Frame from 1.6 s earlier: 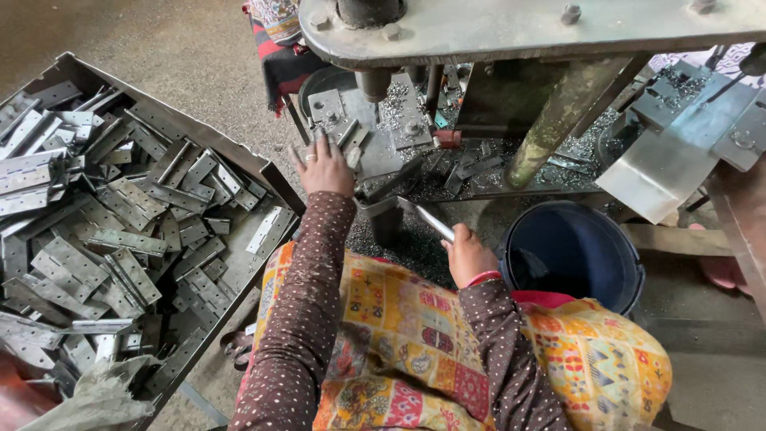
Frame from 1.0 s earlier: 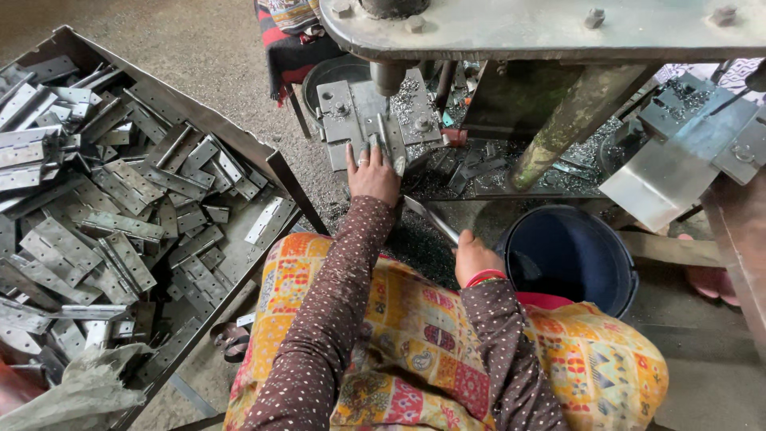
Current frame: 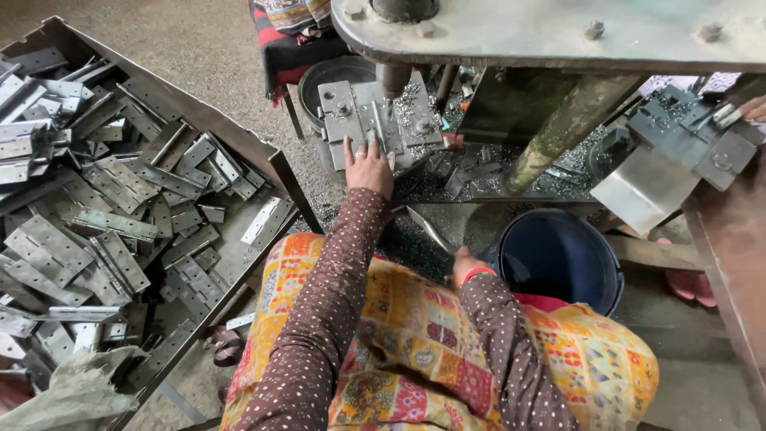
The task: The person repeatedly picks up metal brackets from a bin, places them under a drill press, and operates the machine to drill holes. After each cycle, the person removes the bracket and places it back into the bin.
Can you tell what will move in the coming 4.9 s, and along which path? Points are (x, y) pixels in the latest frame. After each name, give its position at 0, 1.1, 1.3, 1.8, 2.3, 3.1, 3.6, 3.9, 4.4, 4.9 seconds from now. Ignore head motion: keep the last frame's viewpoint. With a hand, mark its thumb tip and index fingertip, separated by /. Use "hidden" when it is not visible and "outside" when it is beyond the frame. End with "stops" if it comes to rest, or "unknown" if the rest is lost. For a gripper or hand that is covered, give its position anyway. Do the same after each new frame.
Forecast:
steel lever handle: (436, 235) (434, 240) (436, 230) (443, 220) (446, 224) (441, 221) (442, 225) (436, 232) (438, 222) (436, 234)
steel hinge bracket: (376, 122) (375, 104) (371, 93) (371, 95) (371, 95) (371, 95) (371, 95) (371, 95) (371, 95) hidden
steel hinge bracket: hidden hidden hidden hidden (228, 165) (342, 141) (387, 144) (384, 141) (377, 133) (375, 127)
left hand: (381, 159)/(380, 146) (376, 133)/(377, 133) (380, 136)/(380, 134) (243, 195)/(224, 178) (236, 185)/(226, 184) (347, 158)/(341, 157) (383, 175)/(381, 158) (385, 167)/(383, 154) (383, 165)/(381, 150) (381, 158)/(379, 146)
right hand: (454, 263)/(465, 253) (451, 278)/(468, 260) (446, 270)/(467, 253) (451, 235)/(469, 234) (452, 239)/(472, 239) (449, 239)/(468, 235) (446, 240)/(464, 235) (460, 254)/(465, 253) (455, 252)/(469, 246) (460, 258)/(467, 251)

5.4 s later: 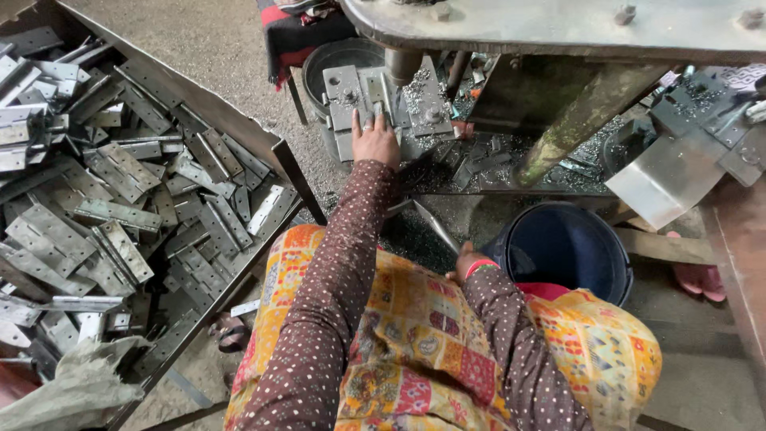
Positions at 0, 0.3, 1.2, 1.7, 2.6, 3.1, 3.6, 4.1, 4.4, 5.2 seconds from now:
steel lever handle: (439, 229) (445, 216) (453, 217) (451, 218) (439, 235) (445, 219) (445, 228) (442, 225) (438, 235) (440, 241)
steel hinge bracket: (381, 95) (379, 99) (417, 153) (388, 134) (392, 131) (386, 122) (386, 119) (385, 109) (381, 111) (383, 98)
left hand: (391, 144)/(389, 137) (385, 138)/(387, 131) (401, 186)/(404, 168) (398, 142)/(396, 126) (399, 166)/(390, 144) (391, 157)/(389, 140) (390, 151)/(387, 137) (389, 145)/(390, 131) (387, 148)/(388, 137) (385, 131)/(385, 130)
right hand: (448, 280)/(467, 257) (456, 253)/(476, 237) (455, 234)/(476, 232) (453, 236)/(474, 233) (454, 263)/(470, 256) (460, 253)/(476, 236) (459, 260)/(474, 245) (454, 267)/(474, 244) (457, 257)/(469, 252) (451, 286)/(469, 262)

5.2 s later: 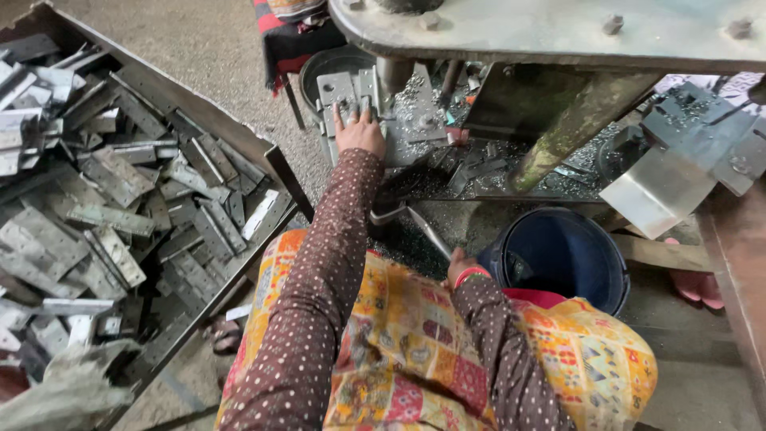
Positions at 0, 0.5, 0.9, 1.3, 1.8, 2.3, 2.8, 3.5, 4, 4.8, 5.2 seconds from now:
steel lever handle: (432, 235) (441, 216) (441, 215) (436, 214) (436, 218) (437, 213) (432, 207) (431, 224) (429, 222) (429, 231) (428, 205)
steel hinge bracket: hidden hidden (210, 213) (226, 181) (369, 138) (386, 132) (388, 147) (379, 128) (378, 126) (372, 116) (369, 103)
left hand: (375, 125)/(375, 125) (246, 179)/(235, 175) (226, 235)/(202, 227) (217, 200)/(194, 178) (381, 160)/(358, 136) (389, 154)/(383, 135) (394, 175)/(383, 146) (392, 154)/(377, 130) (393, 154)/(378, 129) (378, 145)/(375, 135) (378, 141)/(376, 133)
right hand: (444, 279)/(461, 256) (451, 235)/(470, 229) (449, 233)/(468, 229) (445, 234)/(464, 230) (445, 239)/(462, 231) (446, 235)/(462, 230) (443, 226)/(459, 220) (456, 246)/(462, 239) (453, 239)/(463, 243) (443, 248)/(457, 250) (448, 228)/(459, 222)

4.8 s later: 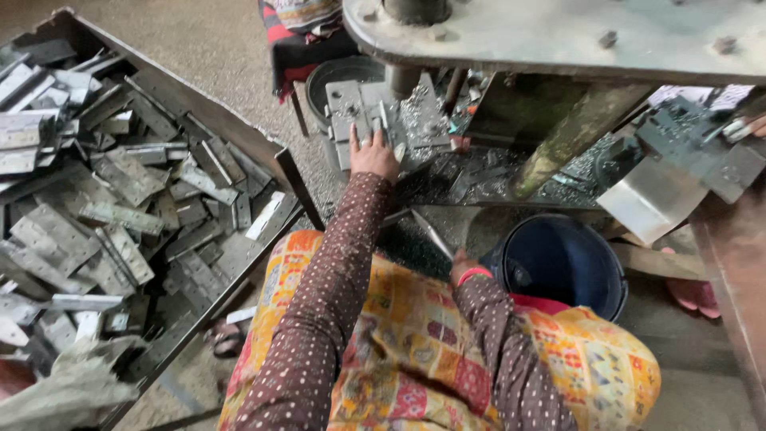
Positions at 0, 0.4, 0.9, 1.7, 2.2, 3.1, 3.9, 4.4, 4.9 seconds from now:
steel lever handle: (436, 236) (436, 210) (437, 224) (444, 217) (442, 215) (441, 220) (434, 227) (439, 212) (438, 224)
steel hinge bracket: (383, 122) (380, 109) (380, 108) (382, 111) (421, 138) (390, 133) (383, 118) (385, 114) (383, 107)
left hand: (388, 150)/(385, 140) (388, 146)/(386, 138) (385, 144)/(386, 133) (392, 158)/(394, 153) (400, 145)/(400, 144) (398, 161)/(391, 140) (387, 145)/(384, 133) (389, 148)/(388, 141) (388, 144)/(390, 131)
right hand: (449, 253)/(463, 255) (455, 233)/(466, 226) (458, 248)/(467, 242) (457, 240)/(472, 236) (453, 236)/(469, 230) (452, 242)/(468, 237) (452, 254)/(464, 248) (455, 246)/(469, 234) (450, 265)/(470, 243)

